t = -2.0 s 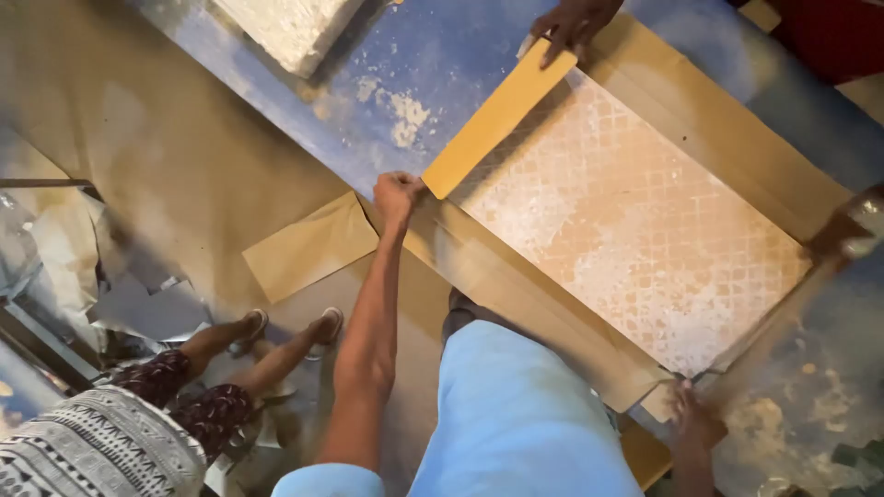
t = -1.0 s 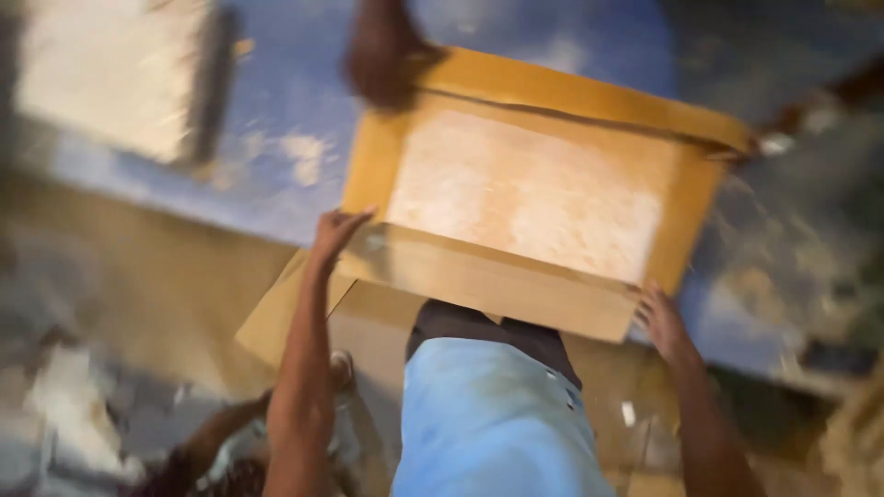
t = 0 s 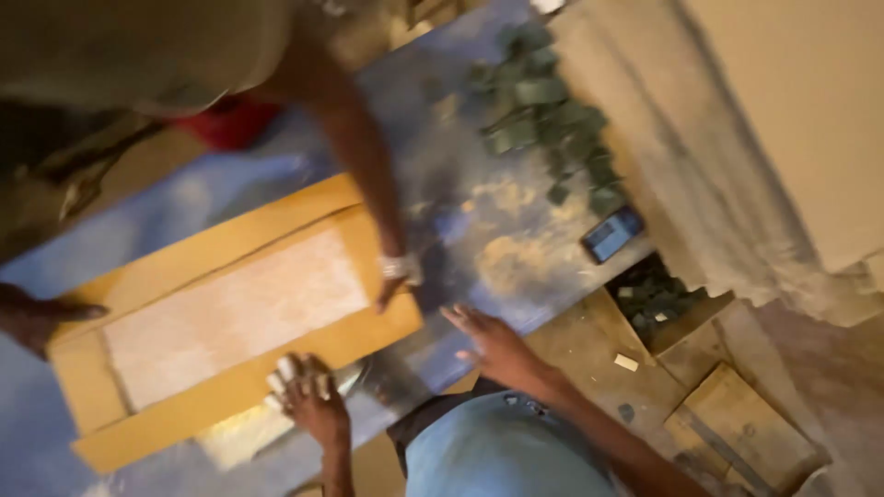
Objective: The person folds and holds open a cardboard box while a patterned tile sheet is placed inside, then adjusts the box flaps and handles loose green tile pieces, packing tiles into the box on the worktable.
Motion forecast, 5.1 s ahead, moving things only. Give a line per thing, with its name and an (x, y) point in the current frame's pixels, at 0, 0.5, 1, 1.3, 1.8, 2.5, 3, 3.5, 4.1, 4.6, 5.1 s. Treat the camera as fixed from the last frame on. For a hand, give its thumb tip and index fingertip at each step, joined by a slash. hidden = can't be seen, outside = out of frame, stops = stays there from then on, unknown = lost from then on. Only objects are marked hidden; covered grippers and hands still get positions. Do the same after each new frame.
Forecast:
yellow-brown cardboard box: (235, 320) (159, 189) hidden hidden hidden hidden hidden hidden hidden hidden hidden
die-cut cardboard box blank: (801, 110) (874, 99) (544, 159) (393, 186) (273, 345) (299, 296) stops
dark green corner piece: hidden hidden hidden hidden hidden (575, 170) (574, 158) (502, 365) outside outside (461, 424)
dark green corner piece: hidden hidden hidden hidden hidden (559, 186) (573, 175) (517, 348) outside (533, 407) (430, 288)
left hand: (327, 366)/(310, 350) (521, 338)/(516, 322) (505, 313)/(489, 291) (421, 337)/(404, 325) (353, 431)/(352, 430) (467, 409)/(465, 407) (522, 336)/(510, 331) (482, 367)/(520, 363) outside outside (456, 434)/(455, 423)
right hand: (462, 340)/(464, 295) (778, 193)/(839, 150) unknown

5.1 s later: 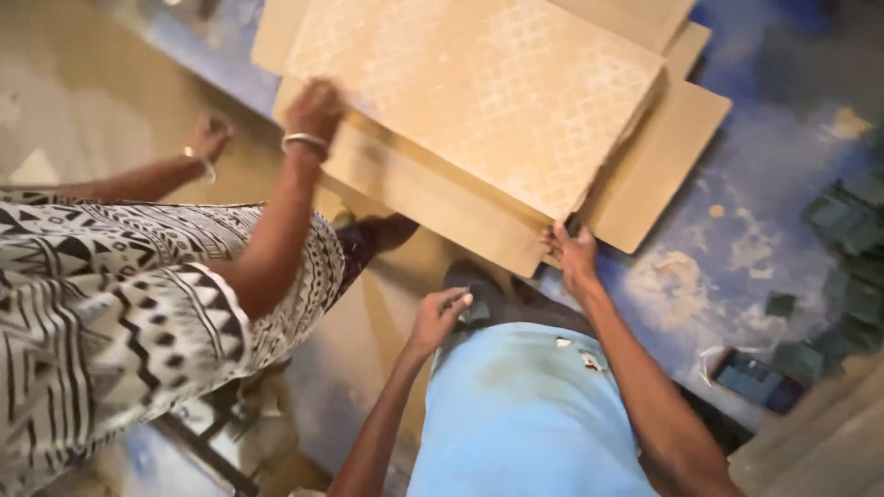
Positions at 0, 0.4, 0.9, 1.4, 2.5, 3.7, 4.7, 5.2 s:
die-cut cardboard box blank: (490, 110) (490, 110) (490, 110) (490, 110) (490, 110) (465, 112) (456, 121) (497, 142)
dark green corner piece: (474, 306) (393, 240) (266, 95) (294, 104) (295, 102) hidden hidden hidden
dark green corner piece: (572, 225) (561, 222) (559, 237) (582, 258) (585, 229) hidden hidden hidden
left hand: (467, 306)/(468, 300) (385, 238)/(386, 237) (270, 99)/(274, 110) (294, 94)/(299, 127) (288, 103)/(296, 103) (287, 118)/(276, 124) (384, 170)/(350, 134) (470, 212)/(480, 199)
right hand: (557, 231)/(559, 232) (546, 218)/(548, 220) (559, 233)/(565, 236) (591, 246)/(569, 254) (583, 234)/(578, 233) (576, 222)/(573, 227) (579, 263)/(564, 253) (781, 462)/(815, 464)

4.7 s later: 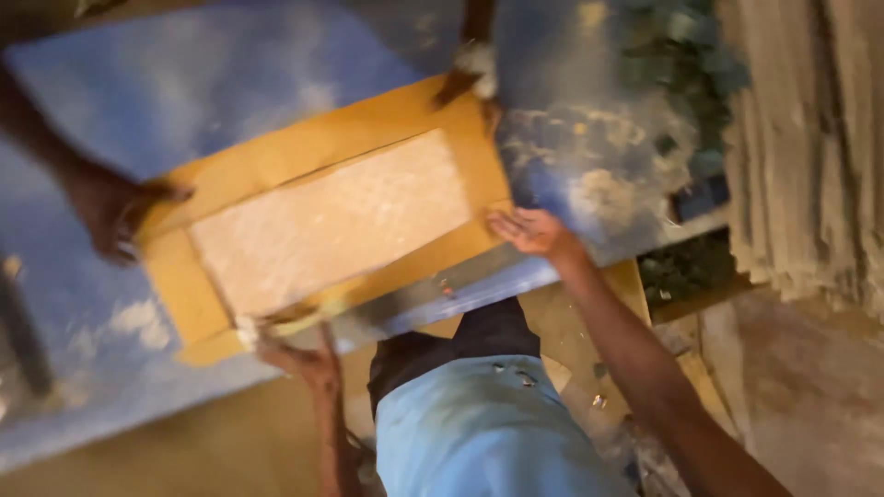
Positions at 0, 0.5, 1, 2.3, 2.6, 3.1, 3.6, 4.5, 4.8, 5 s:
die-cut cardboard box blank: (325, 221) (380, 203) (427, 49) hidden hidden hidden hidden hidden hidden hidden
die-cut cardboard box blank: hidden outside outside (307, 276) (336, 250) (400, 170) stops
dark green corner piece: (664, 144) (664, 144) (664, 144) (664, 144) (664, 144) (672, 192) (607, 291) (556, 351) (538, 369) (541, 370)
dark green corner piece: hidden hidden hidden hidden hidden hidden (807, 118) (643, 298) (609, 316) (602, 308)
left hand: (314, 317)/(259, 324) (408, 265)/(405, 250) (596, 291)/(583, 268) (394, 366)/(397, 356) (412, 372)/(418, 366) (720, 230)/(680, 207) (661, 260)/(651, 259) (575, 364)/(567, 359) (548, 406)/(544, 398) (546, 412)/(542, 402)
right hand: (519, 210)/(502, 213) (796, 209)/(816, 186) outside (583, 320)/(576, 312) (652, 270)/(648, 263) (737, 166)/(727, 163) (790, 124)/(804, 105) (640, 297)/(641, 285) (614, 315)/(601, 302) (606, 307)/(598, 291)

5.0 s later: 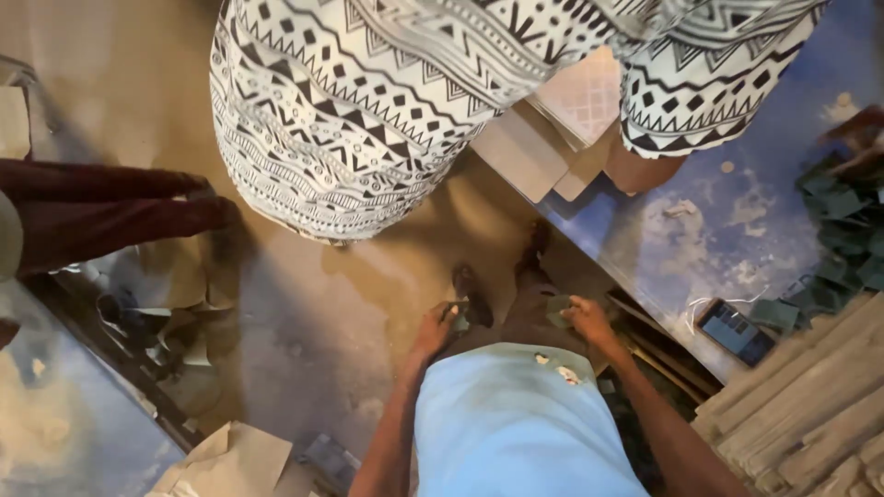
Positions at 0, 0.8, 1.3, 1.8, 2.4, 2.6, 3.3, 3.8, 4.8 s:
die-cut cardboard box blank: (552, 145) (552, 145) (552, 145) (552, 145) (552, 145) (552, 145) (554, 108) (560, 100) (533, 107)
dark green corner piece: (460, 318) (534, 272) (437, 147) (472, 135) (349, 27) (378, 43) (382, 17) (387, 30) (374, 50)
dark green corner piece: (558, 311) (627, 197) (629, 208) (630, 215) (625, 220) (630, 222) (600, 244) (618, 233) (619, 234)
left hand: (459, 308)/(461, 305) (551, 263)/(545, 251) (449, 137)/(444, 146) (464, 107)/(455, 116) (354, 22)/(348, 35) (370, 8)/(371, 23) outside/(376, 34) outside/(372, 32) (375, 29)/(351, 29)
right hand: (563, 311)/(568, 300) (627, 197)/(622, 208) (630, 209)/(634, 210) (637, 217)/(633, 217) (633, 220)/(623, 220) (637, 222)/(631, 220) (619, 231)/(597, 245) (634, 218)/(616, 231) (625, 239)/(634, 240)

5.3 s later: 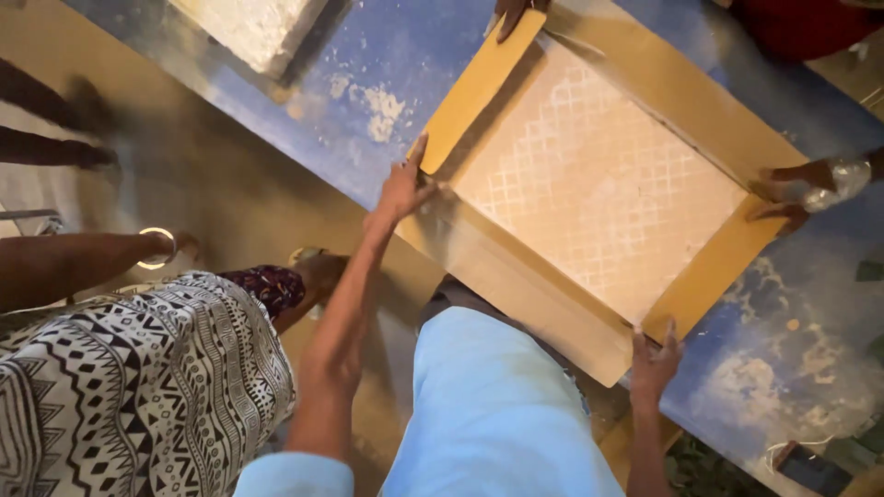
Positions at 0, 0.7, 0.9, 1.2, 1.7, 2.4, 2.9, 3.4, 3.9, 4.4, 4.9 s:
die-cut cardboard box blank: (601, 186) (593, 192) (572, 184) (563, 198) (644, 252) (830, 203) hidden hidden hidden hidden hidden
die-cut cardboard box blank: hidden hidden hidden hidden outside outside outside (598, 212) (587, 160) (669, 244) (669, 244)
dark green corner piece: hidden hidden hidden hidden hidden hidden hidden hidden (805, 471) (805, 471) outside
left hand: (438, 179)/(423, 136) (426, 161)/(416, 168) (415, 158)/(402, 168) (389, 135)/(396, 149) (571, 305)/(594, 299) (655, 420)/(669, 393) outside/(799, 444) (515, 293)/(507, 284) (486, 266)/(480, 262) (541, 371)/(532, 364) (760, 484)/(754, 458)
right hand: (651, 332)/(680, 322) (650, 344)/(637, 343) (640, 340)/(620, 350) (630, 354)/(624, 346) (722, 414)/(711, 406) outside outside (597, 418)/(596, 401) (634, 439)/(628, 434) (818, 493)/outside outside

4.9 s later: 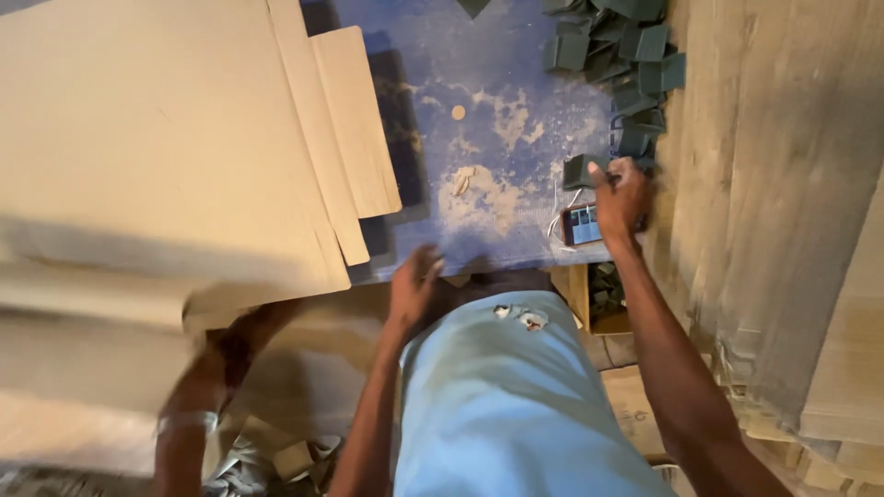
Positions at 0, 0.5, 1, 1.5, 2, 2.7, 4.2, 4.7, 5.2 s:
die-cut cardboard box blank: (166, 145) (166, 145) (166, 145) (166, 145) (166, 145) (166, 145) (166, 145) (221, 187) (213, 195)
dark green corner piece: (580, 171) (571, 189) (537, 197) (514, 286) (475, 302) (238, 299) (57, 354) (113, 335) (114, 342)
dark green corner piece: hidden (588, 186) (574, 169) (675, 126) (496, 272) (361, 224) (354, 243) (388, 216) (375, 226)
left hand: (441, 266)/(432, 247) (577, 210)/(563, 168) (524, 198)/(524, 196) (505, 295)/(505, 281) (456, 324)/(458, 303) (202, 330)/(211, 323) (14, 376)/(25, 366) (72, 357)/(61, 350) (63, 368)/(58, 366)
right hand: (590, 167)/(606, 174) (589, 176)/(582, 191) (586, 162)/(580, 166) (658, 127)/(667, 123) (498, 283)/(489, 274) (362, 224)/(377, 231) (354, 249)/(366, 236) (368, 248)/(394, 235) (376, 235)/(391, 222)

